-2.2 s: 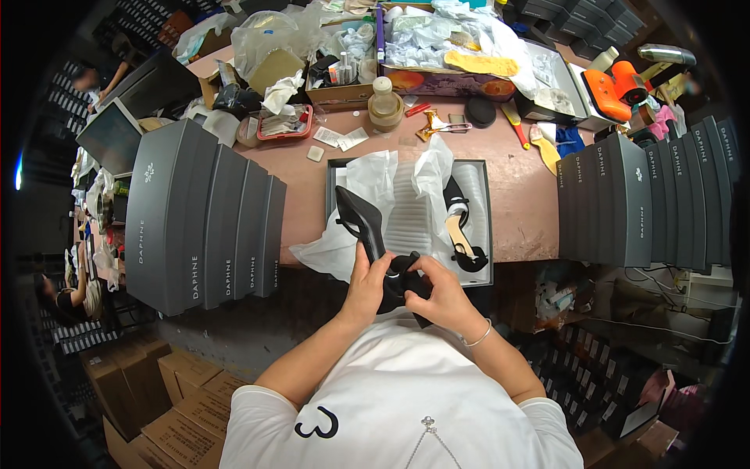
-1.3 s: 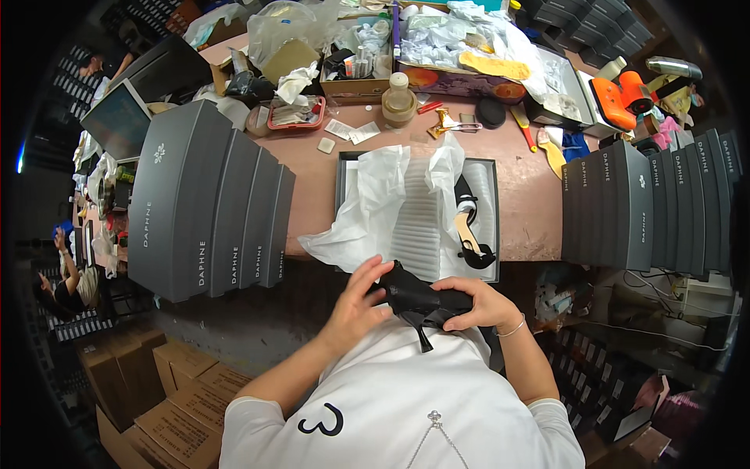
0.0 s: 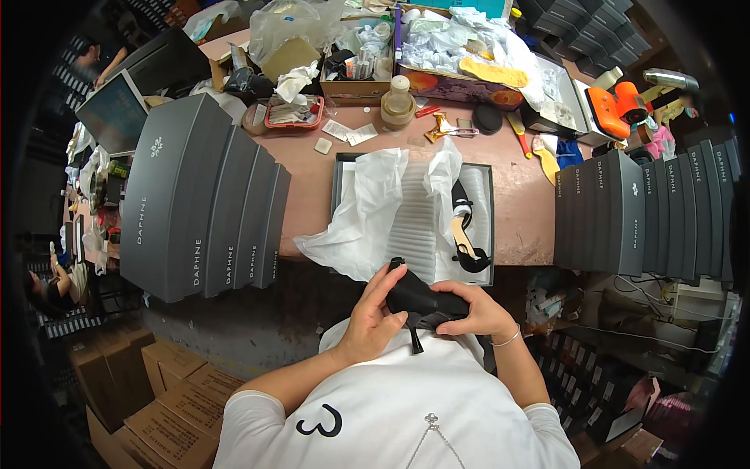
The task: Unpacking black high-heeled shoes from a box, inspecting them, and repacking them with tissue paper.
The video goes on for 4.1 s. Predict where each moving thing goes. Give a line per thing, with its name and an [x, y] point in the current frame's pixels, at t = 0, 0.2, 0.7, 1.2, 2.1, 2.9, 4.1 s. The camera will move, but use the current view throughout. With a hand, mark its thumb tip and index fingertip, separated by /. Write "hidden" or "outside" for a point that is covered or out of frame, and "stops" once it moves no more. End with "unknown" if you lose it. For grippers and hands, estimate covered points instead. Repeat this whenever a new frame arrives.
black high-heeled shoe: [410, 298] [407, 299] [365, 319] [447, 257] [436, 230] [372, 234] [422, 229]
black oval polishing sponge: [449, 305] [446, 307] [400, 303] [504, 189] [499, 196] stops
stained white wiping cloth: hidden hidden hidden hidden hidden [385, 60] [489, 168]
left hand: [400, 317]/[404, 267] [395, 316]/[399, 267] [369, 310]/[372, 294] [430, 290]/[440, 244] [433, 234]/[437, 227] [380, 244]/[375, 229] [432, 224]/[408, 205]
right hand: [438, 334]/[430, 291] [436, 334]/[428, 292] [397, 326]/[388, 284] [498, 192]/[506, 182] [476, 150]/[473, 146] [401, 48]/[402, 47] [499, 163]/[505, 165]

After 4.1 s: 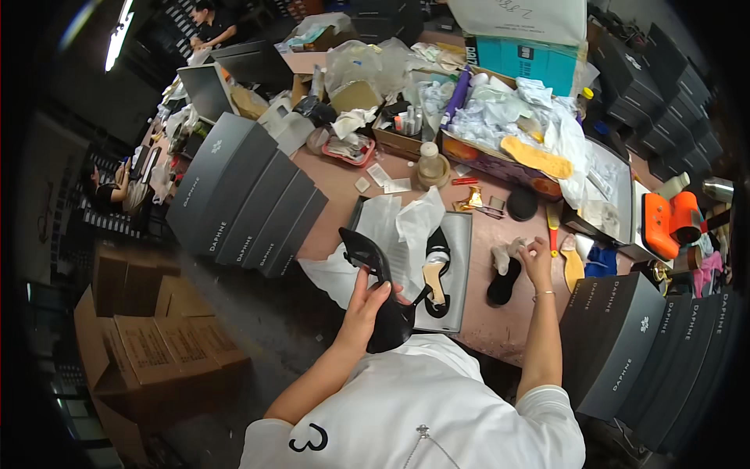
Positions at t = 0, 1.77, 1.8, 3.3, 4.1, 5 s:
black high-heeled shoe: [380, 287] [372, 272] [373, 272] [376, 292] [386, 301] [386, 304]
stained white wiping cloth: [507, 252] [428, 155] [428, 155] [410, 321] [405, 333] [403, 331]
left hand: [385, 286]/[381, 263] [368, 273]/[378, 257] [368, 273]/[378, 258] [372, 294]/[386, 274] [390, 309]/[395, 285] [388, 311]/[392, 289]
right hand: [519, 249]/[525, 253] [430, 163]/[431, 154] [430, 165]/[431, 154] [412, 328]/[412, 322] [397, 336]/[400, 330] [395, 336]/[398, 329]

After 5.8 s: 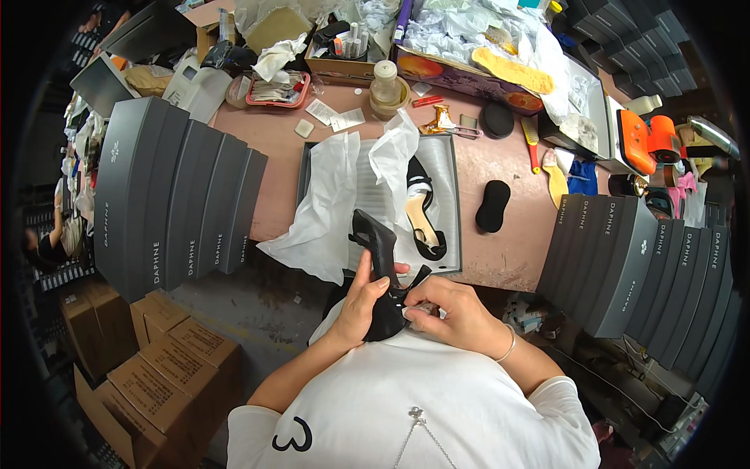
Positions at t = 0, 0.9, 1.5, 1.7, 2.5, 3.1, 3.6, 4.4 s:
stained white wiping cloth: [422, 311] [421, 316] [429, 313] [424, 314] [422, 313] [433, 308] [404, 314] [421, 322]

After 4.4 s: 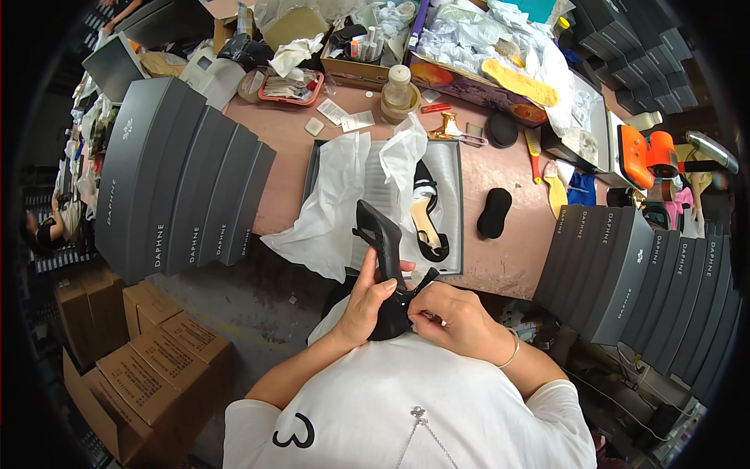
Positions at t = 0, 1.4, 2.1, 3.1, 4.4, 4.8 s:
black high-heeled shoe: [388, 270] [387, 269] [390, 269] [389, 267] [376, 238] [386, 240]
stained white wiping cloth: [424, 318] [433, 308] [424, 300] [453, 298] [453, 83] [502, 122]
left hand: [392, 282]/[394, 243] [393, 282]/[390, 245] [397, 282]/[392, 245] [391, 278]/[395, 240] [373, 241]/[367, 213] [382, 238]/[374, 209]
right hand: [417, 319]/[415, 311] [420, 317]/[421, 309] [419, 316]/[418, 309] [432, 302]/[434, 295] [497, 98]/[497, 89] [493, 91]/[492, 85]

